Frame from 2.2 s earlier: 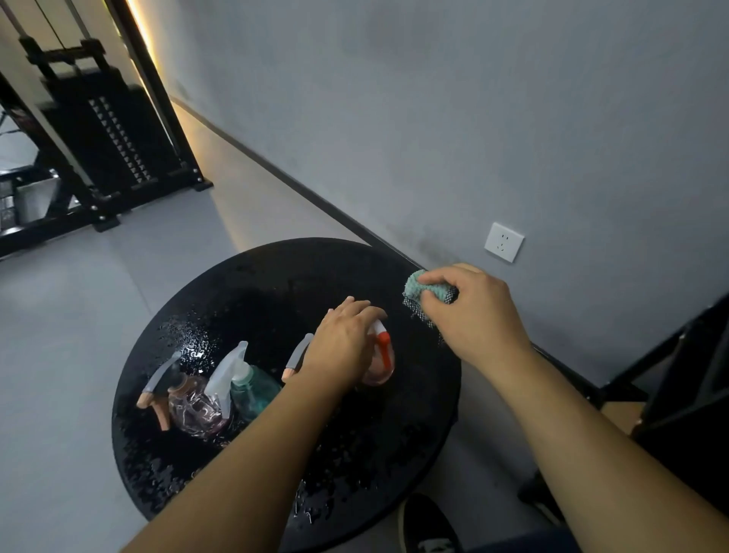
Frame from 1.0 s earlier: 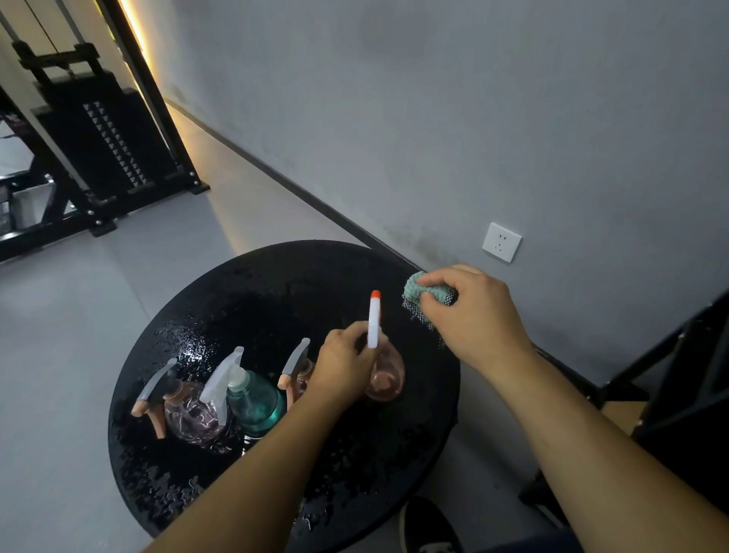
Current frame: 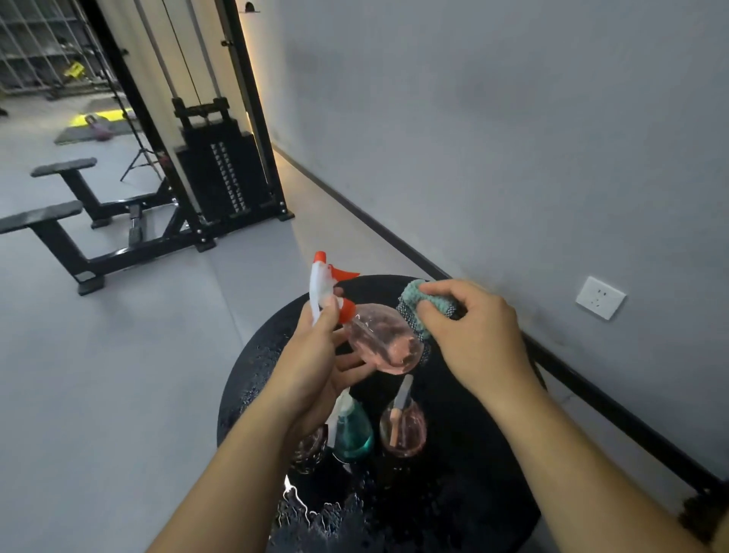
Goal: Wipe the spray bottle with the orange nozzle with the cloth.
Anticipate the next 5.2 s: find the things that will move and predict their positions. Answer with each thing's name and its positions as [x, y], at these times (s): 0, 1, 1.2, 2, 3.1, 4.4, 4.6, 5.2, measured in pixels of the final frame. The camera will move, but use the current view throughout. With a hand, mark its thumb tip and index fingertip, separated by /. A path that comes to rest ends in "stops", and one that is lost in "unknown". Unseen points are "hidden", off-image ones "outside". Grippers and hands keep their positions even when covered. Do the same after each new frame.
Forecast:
pink spray bottle with orange nozzle: [369, 328] [363, 313] [360, 314] [356, 308] [354, 308] [350, 310] [358, 317] [362, 319]
green cloth: [419, 302] [399, 302] [395, 302] [397, 302] [411, 304] [402, 309] [403, 308] [388, 313]
left hand: [336, 293]/[349, 289] [335, 298]/[347, 279] [327, 296]/[341, 284] [325, 289]/[337, 285] [313, 285]/[329, 285] [321, 283]/[333, 293] [328, 289]/[342, 297] [346, 296]/[359, 301]
right hand: [428, 300]/[423, 285] [399, 295]/[391, 282] [399, 299]/[392, 287] [396, 301]/[391, 286] [416, 296]/[410, 281] [406, 303]/[400, 289] [407, 301]/[402, 286] [388, 311]/[381, 294]

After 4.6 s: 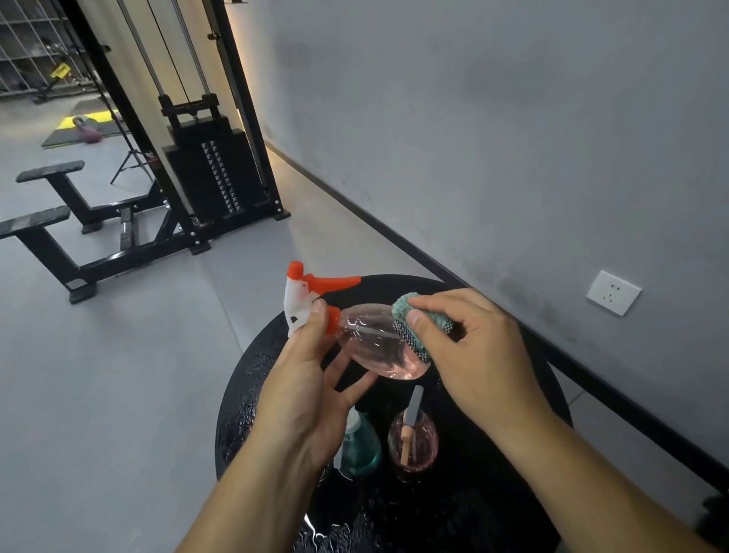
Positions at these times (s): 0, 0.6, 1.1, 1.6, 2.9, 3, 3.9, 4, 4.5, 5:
pink spray bottle with orange nozzle: [363, 331] [368, 333] [377, 338] [369, 336] [365, 328] [365, 329] [364, 328] [368, 333] [378, 335] [378, 331]
green cloth: [415, 320] [398, 326] [404, 320] [394, 326] [419, 316] [415, 318] [418, 316] [402, 316] [407, 320] [424, 314]
left hand: [330, 302]/[345, 308] [350, 309]/[365, 312] [361, 315]/[369, 312] [352, 313]/[363, 315] [332, 307]/[349, 315] [331, 308]/[350, 315] [332, 314]/[351, 320] [345, 319]/[361, 322] [355, 320]/[368, 318] [349, 319]/[356, 316]
right hand: [419, 313]/[412, 295] [398, 324]/[389, 304] [403, 318]/[395, 300] [395, 327]/[385, 307] [420, 313]/[409, 291] [416, 317]/[406, 295] [419, 315]/[412, 293] [406, 325]/[394, 299] [406, 329]/[398, 305] [423, 315]/[414, 292]

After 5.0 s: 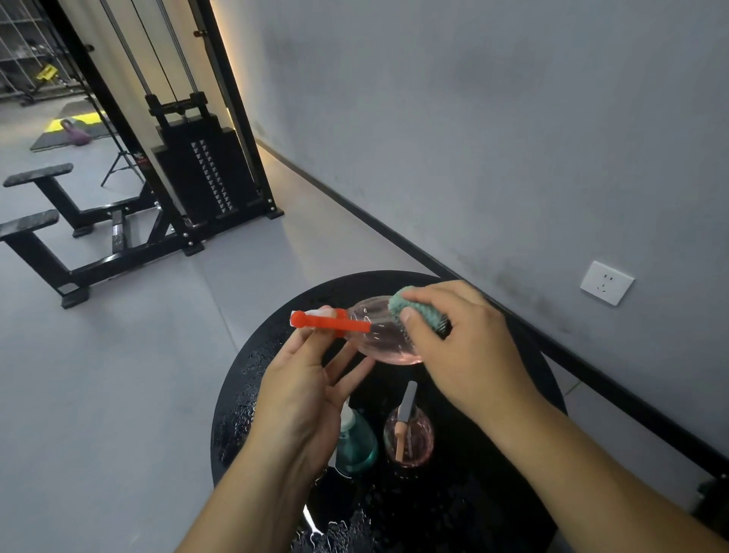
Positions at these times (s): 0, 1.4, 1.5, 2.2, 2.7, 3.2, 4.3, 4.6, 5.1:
pink spray bottle with orange nozzle: [368, 327] [360, 314] [362, 314] [363, 302] [360, 307] [362, 319] stops
green cloth: [413, 309] [421, 300] [421, 301] [431, 295] [429, 296] [394, 318] [399, 316] [411, 310] [412, 306]
left hand: [338, 316]/[345, 313] [323, 306]/[335, 304] [324, 305]/[336, 306] [327, 296]/[345, 296] [312, 310]/[333, 304] [330, 320]/[350, 311] [312, 314]/[329, 304] stops
right hand: [412, 310]/[403, 287] [419, 301]/[413, 279] [422, 298]/[417, 278] [428, 294]/[428, 273] [429, 297]/[428, 277] [396, 326]/[389, 298] [400, 324]/[390, 299] [411, 319]/[400, 297] [415, 312]/[403, 292]

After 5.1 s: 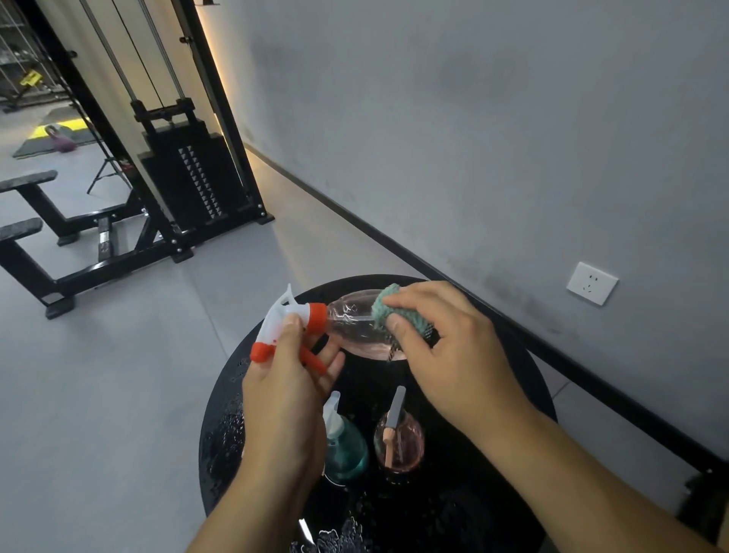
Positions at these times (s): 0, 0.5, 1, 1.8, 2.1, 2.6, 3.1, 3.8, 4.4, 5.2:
pink spray bottle with orange nozzle: [346, 323] [341, 318] [327, 324] [324, 337] [334, 340] [351, 348] [346, 340] [341, 339] [346, 341] [333, 333]
green cloth: [396, 312] [408, 307] [395, 317] [386, 325] [370, 331] [384, 332] [408, 324] [401, 323] [403, 324] [392, 327]
left hand: [295, 321]/[316, 310] [299, 307]/[321, 301] [298, 309]/[320, 308] [304, 319]/[302, 324] [319, 325]/[326, 332] [337, 329]/[335, 337] [324, 325]/[317, 329] [318, 322]/[309, 325] [321, 326]/[316, 332] [295, 309]/[329, 325]
right hand: [400, 318]/[386, 298] [408, 309]/[402, 289] [396, 318]/[388, 298] [387, 336]/[380, 313] [374, 341]/[365, 317] [381, 333]/[372, 315] [405, 321]/[396, 305] [399, 323]/[390, 301] [402, 323]/[393, 303] [392, 336]/[383, 309]

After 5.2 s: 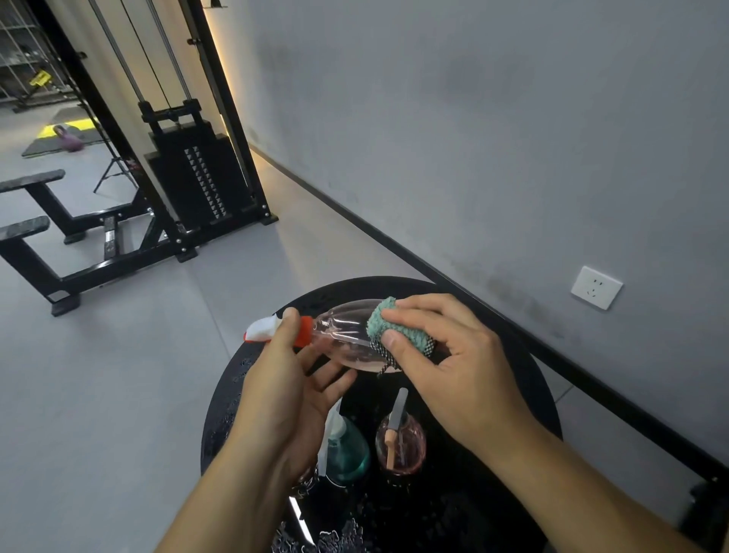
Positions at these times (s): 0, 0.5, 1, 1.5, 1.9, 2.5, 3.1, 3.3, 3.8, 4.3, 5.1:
pink spray bottle with orange nozzle: [336, 334] [355, 339] [364, 337] [357, 333] [342, 326] [333, 317] [309, 329] [317, 327] [331, 328] [330, 338] [365, 374]
green cloth: [395, 328] [390, 323] [401, 321] [418, 321] [415, 319] [400, 329] [425, 313] [432, 308] [436, 312] [430, 310] [396, 298]
left hand: [299, 309]/[332, 326] [327, 319]/[348, 327] [330, 317]/[338, 314] [316, 317]/[329, 316] [296, 308]/[314, 309] [332, 307]/[325, 302] [279, 295]/[325, 299] [329, 309]/[332, 306] [348, 334]/[335, 323] [364, 370]/[341, 337] [388, 446]/[371, 364]
right hand: [395, 338]/[387, 311] [394, 328]/[385, 303] [401, 325]/[390, 302] [413, 316]/[404, 297] [409, 318]/[405, 301] [399, 330]/[392, 312] [423, 313]/[419, 292] [430, 311]/[424, 291] [437, 320]/[431, 297] [431, 321]/[424, 296] [392, 326]/[384, 275]

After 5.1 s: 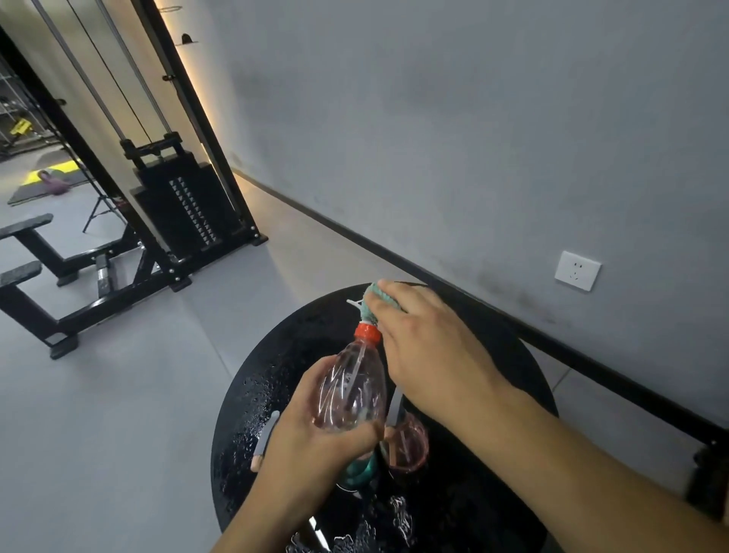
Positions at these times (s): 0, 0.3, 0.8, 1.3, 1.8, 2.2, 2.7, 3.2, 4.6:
pink spray bottle with orange nozzle: [355, 374] [356, 379] [352, 368] [357, 366] [354, 363] [347, 360] [342, 357] [341, 353] [329, 357]
green cloth: [377, 300] [376, 308] [401, 299] [393, 298] [392, 298] [410, 287] [395, 296] [387, 313] [420, 292]
left hand: [383, 439]/[360, 364] [389, 447]/[367, 369] [371, 439]/[358, 359] [379, 439]/[363, 356] [370, 435]/[357, 350] [368, 427]/[350, 348] [367, 424]/[343, 344] [366, 422]/[340, 345] [354, 413]/[322, 345]
right hand: [376, 326]/[364, 280] [388, 331]/[370, 304] [414, 314]/[394, 291] [408, 313]/[386, 289] [406, 315]/[388, 290] [425, 300]/[406, 276] [414, 312]/[395, 287] [402, 324]/[382, 300] [424, 292]/[410, 267]

